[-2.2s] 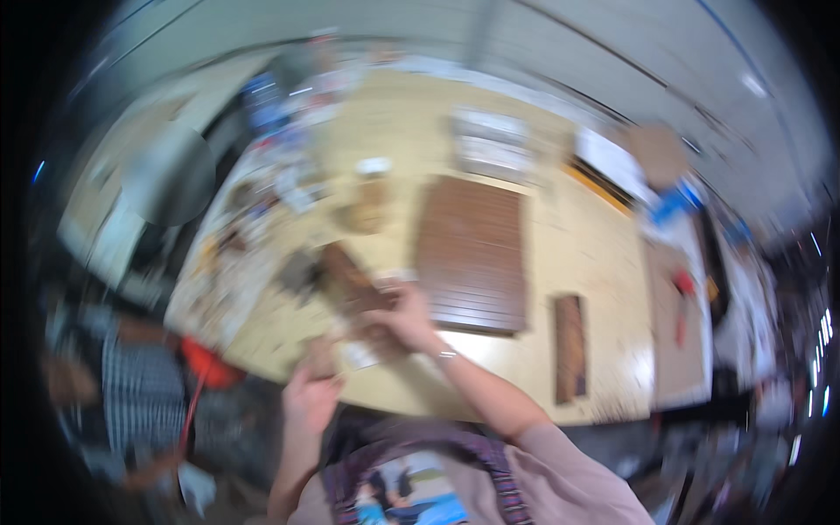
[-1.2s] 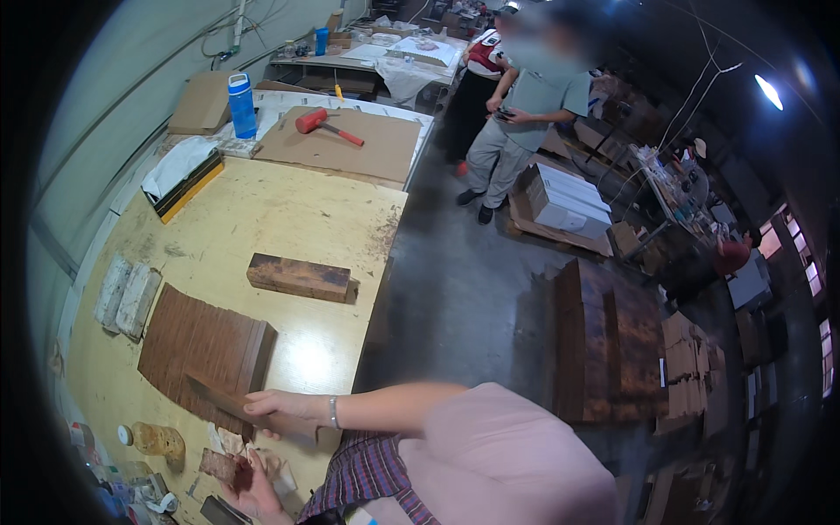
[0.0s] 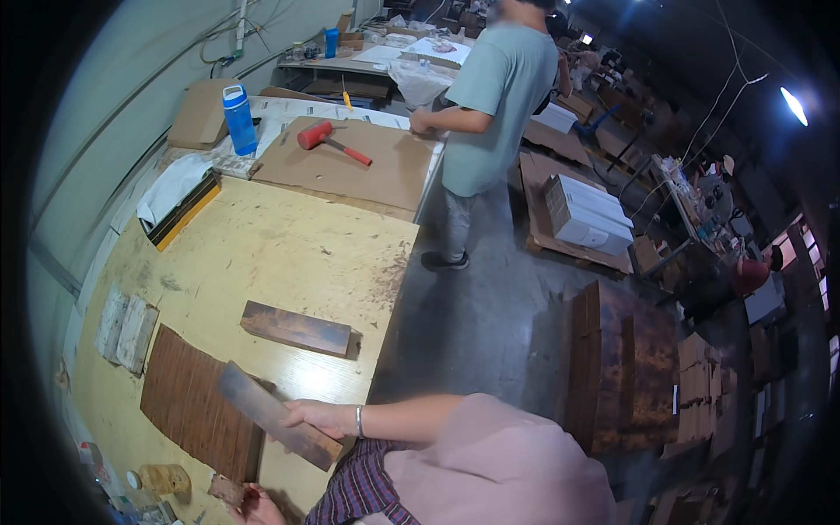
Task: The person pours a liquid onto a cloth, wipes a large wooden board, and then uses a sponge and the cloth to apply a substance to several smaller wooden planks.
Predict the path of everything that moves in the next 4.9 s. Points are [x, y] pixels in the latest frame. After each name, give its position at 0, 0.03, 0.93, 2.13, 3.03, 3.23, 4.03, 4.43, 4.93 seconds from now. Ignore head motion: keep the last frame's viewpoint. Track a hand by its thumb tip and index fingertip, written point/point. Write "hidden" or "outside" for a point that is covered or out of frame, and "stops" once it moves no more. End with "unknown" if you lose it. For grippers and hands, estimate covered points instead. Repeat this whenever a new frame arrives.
dark mottled wooden plank: [276, 416] [277, 414] [236, 417] [240, 428] [235, 371] [240, 370] [255, 373] [253, 370] [247, 388]
yellow sponge: [226, 490] [226, 489] [239, 476] [216, 461] [257, 475] [245, 472] [252, 476] [262, 469] [235, 475]
left hand: [224, 500]/[223, 483] [224, 499]/[223, 482] [263, 478]/[231, 465] [236, 462]/[208, 450] [275, 475]/[246, 463] [277, 473]/[244, 465] [279, 480]/[246, 462] [291, 469]/[257, 449] [265, 475]/[233, 459]
right hand: [282, 427]/[266, 421] [282, 424]/[267, 418] [236, 417]/[224, 408] [242, 429]/[233, 426] [231, 374]/[225, 356] [235, 368]/[230, 350] [242, 355]/[237, 378] [238, 356]/[232, 376] [237, 383]/[235, 405]

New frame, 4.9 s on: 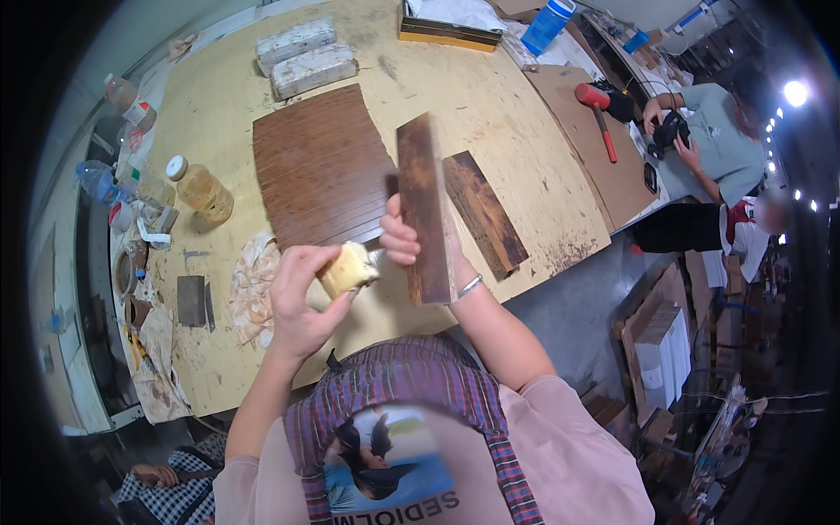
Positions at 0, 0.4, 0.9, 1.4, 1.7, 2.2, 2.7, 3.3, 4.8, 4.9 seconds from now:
dark mottled wooden plank: [424, 210] [382, 256] [377, 263] [409, 246] [396, 224] [359, 233] [385, 218] [368, 254] [370, 236] [392, 210]
yellow sponge: [346, 269] [332, 223] [239, 212] [140, 336] [150, 324] stops
stained white cloth: [255, 286] [255, 286] [255, 286] [255, 286] [255, 286] [289, 174] [343, 213] [320, 195] [347, 164] [375, 206]
left hand: [353, 292]/[345, 250] [348, 241]/[340, 200] [277, 216]/[267, 196] [153, 331]/[153, 331] [210, 296]/[197, 289] [286, 212]/[290, 178] [339, 250]/[345, 235] [324, 180]/[319, 173] [347, 196]/[348, 186] [373, 239]/[374, 232]
right hand: [417, 197]/[397, 211] [366, 250]/[360, 276] [372, 264]/[370, 293] [415, 225]/[401, 237] [404, 215]/[392, 210] [370, 228]/[360, 218] [393, 214]/[390, 204] [373, 245]/[366, 234] [379, 225]/[383, 226] [394, 210]/[396, 211]

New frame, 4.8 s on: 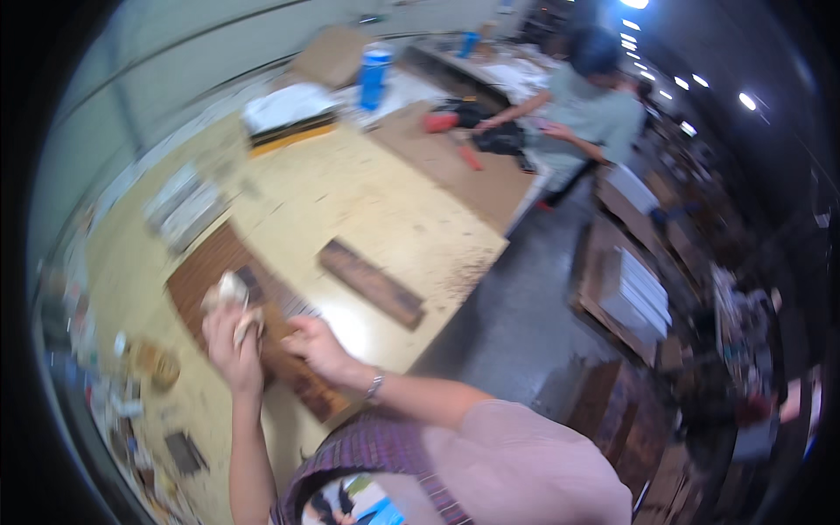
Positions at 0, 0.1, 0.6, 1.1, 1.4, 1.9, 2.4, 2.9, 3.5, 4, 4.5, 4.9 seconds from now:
dark mottled wooden plank: [282, 348] [290, 319] [289, 317] [285, 331] [291, 323] [289, 312] [288, 313] [273, 370] [285, 355] [293, 378] [295, 356] [289, 366]
stained white cloth: [234, 302] [265, 326] [268, 309] [265, 334] [285, 343] [286, 337] [262, 361] [207, 303] [202, 320] [191, 306] [313, 387] [222, 385]
left hand: [249, 324]/[245, 316] [284, 350]/[282, 344] [271, 341]/[255, 310] [250, 345]/[250, 322] [265, 361]/[265, 336] [282, 369]/[288, 356] [260, 370]/[259, 352] [194, 307]/[193, 287] [219, 333]/[222, 320] [183, 306]/[181, 296] [332, 396]/[328, 385] [227, 390]/[216, 383]
right hand: [284, 336]/[288, 336] [291, 319]/[293, 319] [286, 316]/[281, 310] [280, 331]/[280, 331] [285, 328]/[284, 329] [292, 315]/[292, 306] [291, 315]/[287, 308] [278, 359]/[280, 360] [280, 330]/[278, 352] [277, 358]/[291, 401] [297, 336]/[277, 368] [284, 325]/[271, 382]

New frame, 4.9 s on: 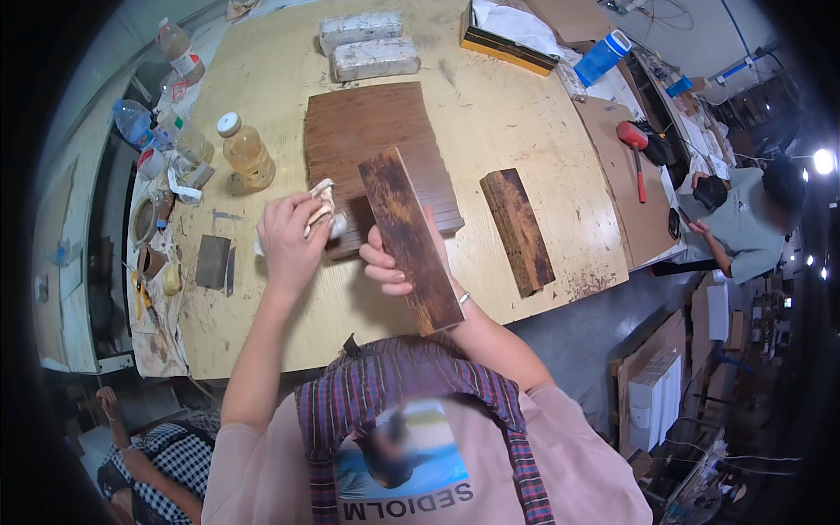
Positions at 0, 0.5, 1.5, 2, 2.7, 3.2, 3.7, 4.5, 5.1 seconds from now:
dark mottled wooden plank: [411, 240] [370, 201] [363, 213] [366, 213] [401, 185] [405, 181] [426, 238] [379, 302] [529, 223]
stained white cloth: [315, 213] [291, 232] [291, 232] [291, 232] [381, 227] [375, 257] [373, 328] [311, 208] [303, 262]
left hand: [322, 221]/[316, 207] [385, 281]/[393, 287] [360, 301]/[362, 294] [302, 299]/[334, 299] [380, 269]/[380, 251] [372, 298]/[380, 285] [387, 342]/[395, 328] [311, 226]/[308, 196] [282, 258]/[280, 240]
right hand: [430, 201]/[385, 243] [417, 166]/[348, 189] [419, 182]/[352, 187] [426, 184]/[362, 187] [449, 172]/[404, 158] [457, 168]/[408, 164] [478, 187]/[427, 191] [388, 256]/[355, 284] [516, 231]/[538, 224]

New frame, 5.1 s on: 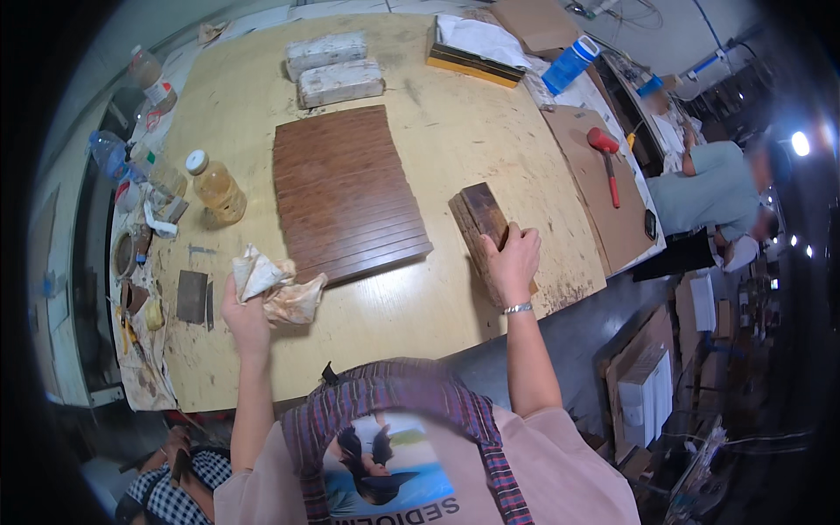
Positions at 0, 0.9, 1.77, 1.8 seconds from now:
dark mottled wooden plank: [491, 230] [487, 252] stops
stained white cloth: [277, 285] [298, 269] [274, 309] [274, 309]
dark mottled wooden plank: hidden [351, 308] [349, 237] [346, 242]
left hand: [256, 282]/[253, 265] [280, 286]/[285, 262] [343, 314]/[336, 305] [345, 318]/[340, 309]
right hand: [482, 239]/[504, 230] [383, 309]/[388, 306] [359, 265]/[355, 250] [362, 274]/[350, 252]

